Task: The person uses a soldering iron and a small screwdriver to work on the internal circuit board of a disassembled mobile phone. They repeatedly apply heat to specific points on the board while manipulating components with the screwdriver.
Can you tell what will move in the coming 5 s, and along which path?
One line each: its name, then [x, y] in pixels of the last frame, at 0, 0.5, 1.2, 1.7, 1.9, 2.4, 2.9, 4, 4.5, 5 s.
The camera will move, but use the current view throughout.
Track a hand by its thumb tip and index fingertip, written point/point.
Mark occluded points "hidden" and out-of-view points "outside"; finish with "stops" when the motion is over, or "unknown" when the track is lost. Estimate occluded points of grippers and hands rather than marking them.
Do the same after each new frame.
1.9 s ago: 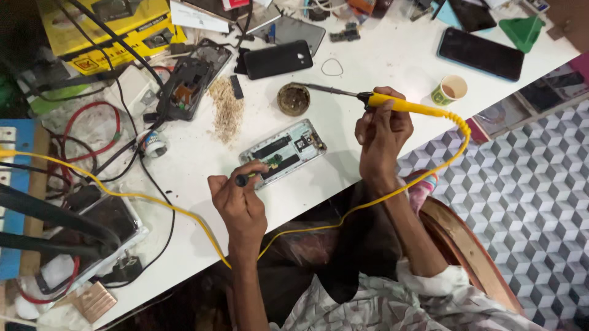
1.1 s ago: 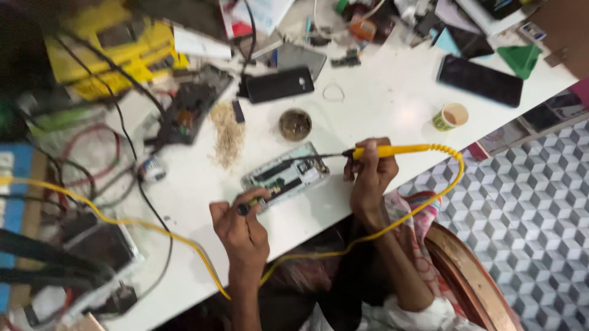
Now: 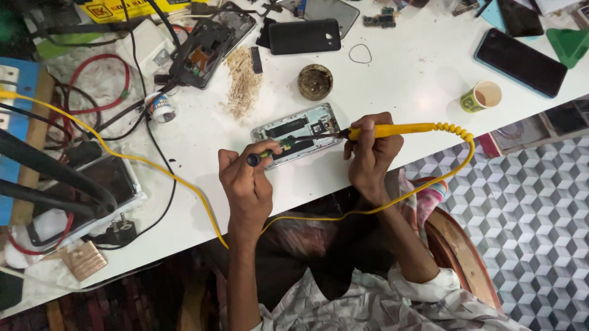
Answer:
yellow soldering iron: [361, 133] [353, 138] [355, 144] [353, 145] [354, 147] [339, 97] [332, 105] [388, 75] [381, 78] [396, 82]
small black and green screwdriver: [262, 155] [260, 156] [262, 155] [265, 152] [265, 153] [268, 151] [261, 146] [261, 142] [261, 140] [255, 142]
left hand: [258, 160]/[274, 149] [257, 157]/[272, 147] [254, 160]/[273, 147] [260, 154]/[276, 145] [265, 152]/[277, 145] [262, 156]/[281, 147] [260, 152]/[275, 142] [256, 147]/[269, 144] [257, 145]/[270, 141] [251, 145]/[266, 135]
right hand: [370, 120]/[357, 126] [359, 123]/[351, 131] [358, 136]/[354, 138] [354, 139]/[351, 141] [351, 138]/[348, 140] [320, 96]/[328, 109] [312, 104]/[322, 112] [389, 65]/[384, 71] [378, 69]/[376, 72] [391, 81]/[395, 72]

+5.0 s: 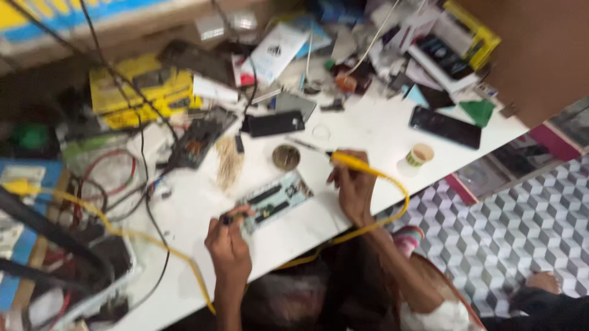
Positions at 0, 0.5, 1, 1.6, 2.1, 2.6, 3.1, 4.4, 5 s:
yellow soldering iron: [342, 159] [337, 177] [327, 178] [341, 188] [322, 201] [318, 207] [316, 216] [280, 166] [279, 186]
right hand: [338, 159]/[341, 152] [332, 174]/[332, 169] [322, 182]/[322, 174] [349, 175]/[338, 183] [325, 190]/[318, 198] [321, 198]/[317, 205] [317, 205]/[314, 212] [269, 157]/[279, 173] [263, 180]/[272, 189]

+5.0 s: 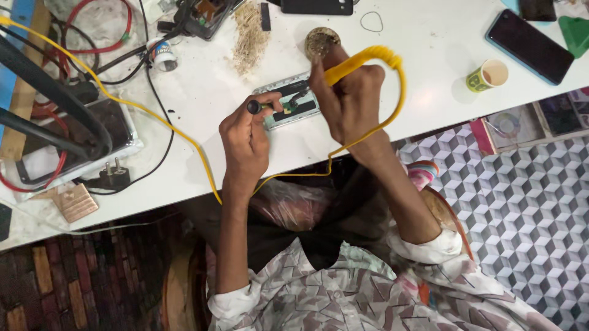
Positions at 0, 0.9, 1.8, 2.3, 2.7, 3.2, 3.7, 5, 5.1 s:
yellow soldering iron: [331, 76] [327, 63] [323, 70] [327, 67] [332, 68] [331, 81] [380, 110] [365, 123] [364, 132]
small black and green screwdriver: [264, 107] [265, 110] [264, 108] [267, 107] [273, 115] [260, 114] [256, 110] [261, 115] [263, 114]
left hand: [255, 108]/[275, 93] [257, 109]/[275, 96] [259, 106]/[273, 95] [259, 106]/[275, 94] [264, 113]/[279, 107] [254, 118]/[267, 102] [257, 107]/[266, 98] [264, 109]/[272, 106] [266, 110]/[274, 106]
right hand: [314, 62]/[320, 79] [307, 50]/[319, 68] [305, 59]/[318, 81] [308, 55]/[313, 68] [315, 62]/[315, 63] [314, 88]/[311, 70] [394, 90]/[378, 104] [374, 110]/[366, 113] [374, 121]/[366, 123]

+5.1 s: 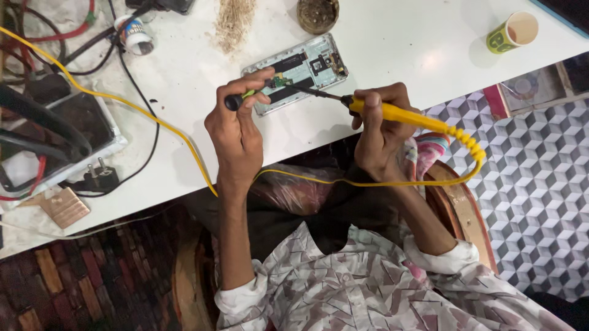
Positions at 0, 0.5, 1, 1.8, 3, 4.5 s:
yellow soldering iron: [364, 108] [390, 86] [421, 97] [411, 69] [401, 63] [392, 73]
small black and green screwdriver: [246, 96] [247, 97] [240, 93] [245, 93] [236, 93] [255, 82]
opened white phone chassis: [295, 74] [295, 74] [305, 85] [310, 82] stops
small green circuit board: [280, 81] [286, 88] [286, 88] [286, 88] [286, 88] [292, 92]
left hand: [249, 91]/[257, 85] [249, 92]/[259, 86] [241, 90]/[251, 86] [247, 90]/[256, 86] [240, 90]/[251, 85] [257, 80]/[268, 77]
right hand: [376, 94]/[367, 97] [412, 71]/[396, 78] [444, 72]/[418, 94] [445, 52]/[413, 65] [436, 44]/[407, 58] [421, 47]/[398, 68]

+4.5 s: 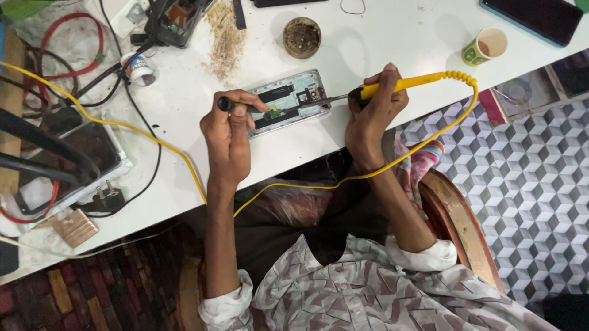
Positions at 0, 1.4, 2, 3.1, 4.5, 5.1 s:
yellow soldering iron: [370, 91] [367, 96] [364, 94] [324, 102] [362, 42] [386, 63]
opened white phone chassis: [285, 101] [282, 106] [273, 102] stops
left hand: [239, 104]/[251, 101] [238, 111]/[250, 107] [236, 112]/[250, 107] [232, 116]/[241, 104] [235, 113]/[245, 110] [237, 109]/[245, 110]
right hand: [393, 67]/[375, 86] [389, 72]/[373, 88] [387, 71]/[369, 88] [319, 75]/[328, 107] [359, 34]/[359, 37] [395, 57]/[383, 54]

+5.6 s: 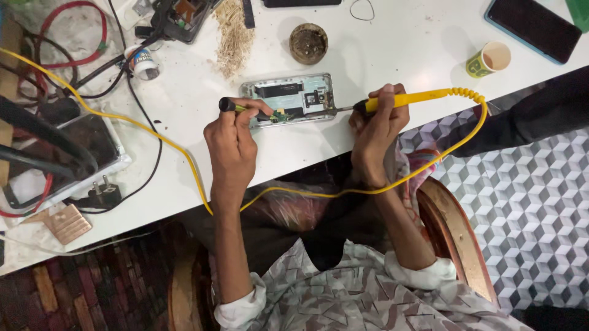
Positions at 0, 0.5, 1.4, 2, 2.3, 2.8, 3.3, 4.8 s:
yellow soldering iron: [375, 105] [375, 105] [351, 80] [349, 85] [352, 90] [402, 70] [384, 47] [378, 97]
right hand: [393, 85]/[377, 99] [393, 89]/[377, 104] [338, 64]/[342, 87] [334, 91]/[326, 59] [333, 89]/[330, 76] [409, 50]/[399, 61] [381, 35]/[377, 42] [393, 78]/[383, 93]

